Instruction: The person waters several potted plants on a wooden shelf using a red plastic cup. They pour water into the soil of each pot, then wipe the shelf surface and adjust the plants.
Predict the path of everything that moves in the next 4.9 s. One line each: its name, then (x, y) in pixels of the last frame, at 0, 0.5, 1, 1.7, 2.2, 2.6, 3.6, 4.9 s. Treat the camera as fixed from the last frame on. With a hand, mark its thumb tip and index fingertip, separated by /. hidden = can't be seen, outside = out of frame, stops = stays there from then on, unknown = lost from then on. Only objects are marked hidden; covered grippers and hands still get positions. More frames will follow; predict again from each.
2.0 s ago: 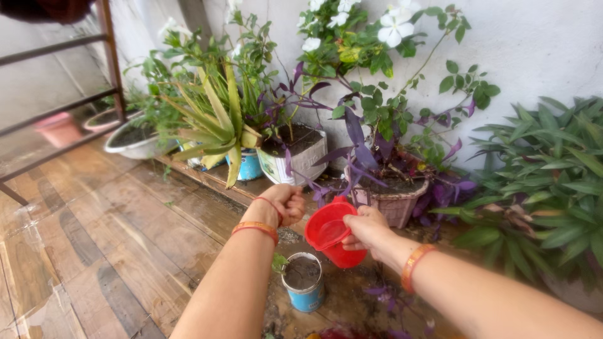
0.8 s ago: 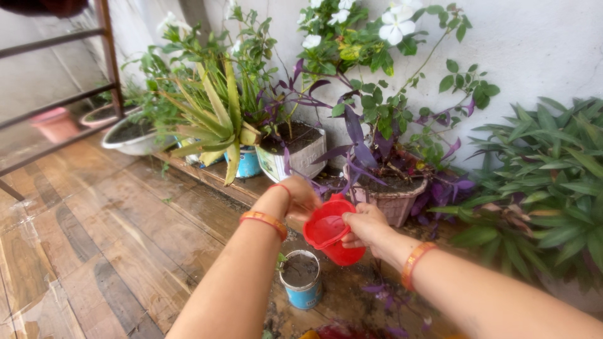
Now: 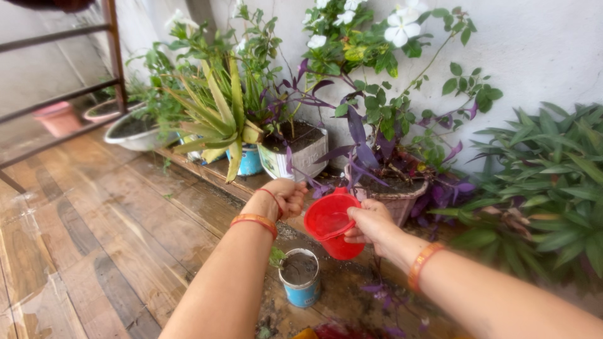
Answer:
red plastic mug: (334, 223) (356, 223) (418, 224) (427, 205) (434, 204) (437, 199) (437, 191) (432, 195)
left hand: (303, 185)/(306, 187) (332, 183)/(338, 188) (417, 218)/(423, 220) (429, 130)/(426, 129) (408, 135)/(416, 137) (415, 142)/(416, 149) (426, 130)/(425, 133) (443, 206)/(434, 200)
right hand: (351, 211)/(350, 214) (374, 206)/(376, 210) (431, 208)/(433, 217) (451, 201)/(452, 205) (457, 201)/(457, 206) (460, 196)/(460, 202) (458, 190)/(463, 196) (452, 192)/(453, 196)

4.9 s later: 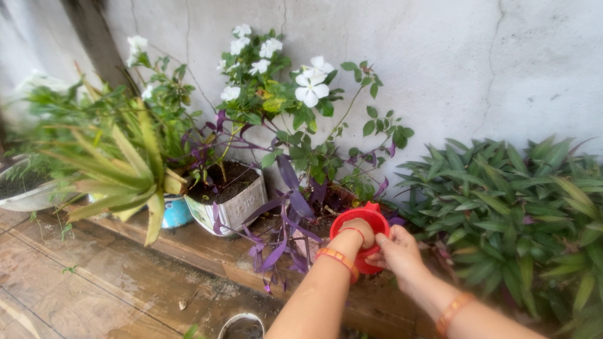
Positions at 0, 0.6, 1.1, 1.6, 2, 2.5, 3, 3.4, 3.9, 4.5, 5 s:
red plastic mug: (362, 239) (364, 244) (365, 239) (372, 205) (381, 201) (395, 196) (397, 189) (388, 194) (369, 178) (352, 181) (347, 190)
left hand: (375, 242)/(368, 236) (353, 208)/(354, 210) (312, 188)/(310, 184) (365, 186)/(371, 190) (377, 194)/(385, 189) (366, 136)/(369, 135) (351, 140)/(358, 142) (399, 176)/(396, 183) (372, 132)/(362, 129) (317, 118)/(307, 116) (360, 184)/(362, 187)
right hand: (379, 234)/(381, 239) (380, 235)/(385, 242) (385, 231)/(385, 236) (384, 189)/(386, 195) (390, 182)/(398, 189) (411, 178)/(416, 184) (416, 171)/(420, 176) (404, 166)/(405, 171) (394, 156)/(394, 162) (374, 157)/(376, 164) (358, 163)/(361, 168)

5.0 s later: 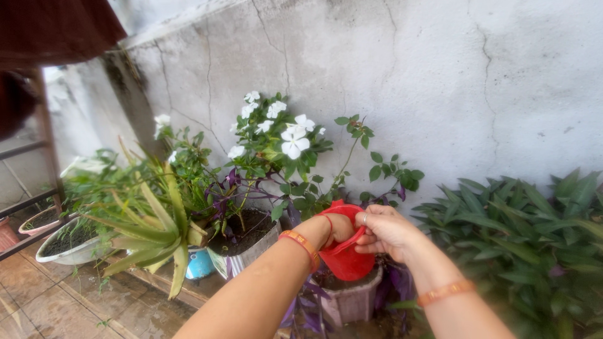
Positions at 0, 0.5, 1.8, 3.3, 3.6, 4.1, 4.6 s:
red plastic mug: (347, 245) (369, 245) (391, 242) (403, 244) (399, 242) (392, 248) (385, 245)
left hand: (364, 236)/(367, 238) (316, 195)/(315, 200) (364, 188)/(369, 192) (361, 189)/(367, 197) (376, 189)/(373, 193) (395, 236)/(396, 238) (346, 191)/(352, 197)
right hand: (356, 217)/(359, 222) (382, 220)/(384, 227) (406, 222)/(410, 225) (416, 222)/(422, 227) (415, 222)/(420, 224) (396, 220)/(398, 225) (397, 222)/(403, 227)

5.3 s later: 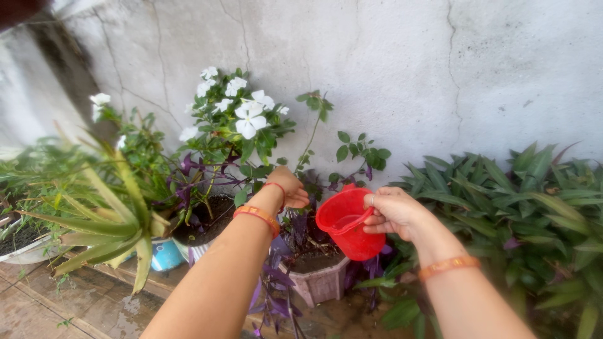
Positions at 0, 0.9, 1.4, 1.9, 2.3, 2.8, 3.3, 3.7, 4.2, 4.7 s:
red plastic mug: (351, 223) (343, 223) (348, 221) (351, 226) (345, 247) (338, 263) (213, 287) outside outside outside
left hand: (296, 180)/(302, 187) (315, 179)/(311, 189) (299, 197)/(306, 193) (324, 245)/(333, 227) (336, 257)/(336, 246) (326, 275)/(332, 265) (203, 311)/(208, 303) outside outside outside
right hand: (364, 201)/(370, 203) (354, 201)/(359, 204) (361, 199)/(366, 201) (367, 205)/(370, 207) (368, 223)/(371, 227) (365, 244)/(369, 250) (254, 257)/(265, 264) outside outside outside

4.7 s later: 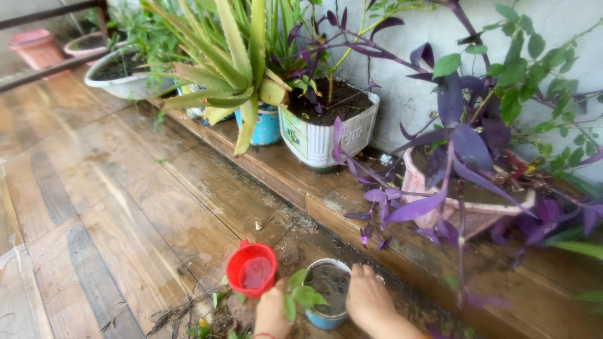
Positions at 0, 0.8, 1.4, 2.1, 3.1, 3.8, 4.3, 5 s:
pink pot with purple and green plants: (464, 195) (464, 195) (493, 201) (487, 209) (576, 250) (574, 230) stops
purple plant cutting: hidden hidden hidden hidden hidden hidden (404, 208) (469, 247)
left hand: (288, 295)/(288, 281) (365, 312)/(350, 308) (469, 216)/(468, 188) (463, 218)/(451, 180) (534, 251)/(532, 215) (392, 269)/(390, 256) (360, 296)/(352, 286) (343, 291)/(345, 277)
right hand: (358, 288)/(358, 268) (434, 292)/(425, 277) (532, 222)/(524, 207) (518, 213)/(514, 205) outside/(589, 247) (506, 331)/(511, 323) (398, 187)/(422, 155) (467, 251)/(470, 255)

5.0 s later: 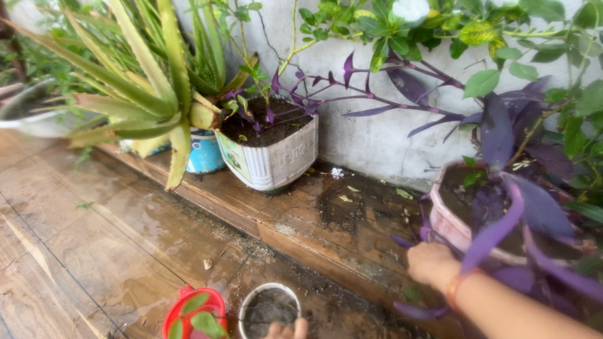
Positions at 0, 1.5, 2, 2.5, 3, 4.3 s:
purple plant cutting: (419, 259) (307, 268) (493, 171) outside outside outside
left hand: (301, 331)/(302, 313) (199, 286)/(201, 278) (407, 312)/(409, 283) outside/(333, 335) outside (486, 237)/(486, 229)
right hand: (417, 265)/(421, 268) (510, 281)/(462, 248) (406, 208)/(371, 236) (568, 83)/(507, 114) outside (549, 226)/(545, 215)

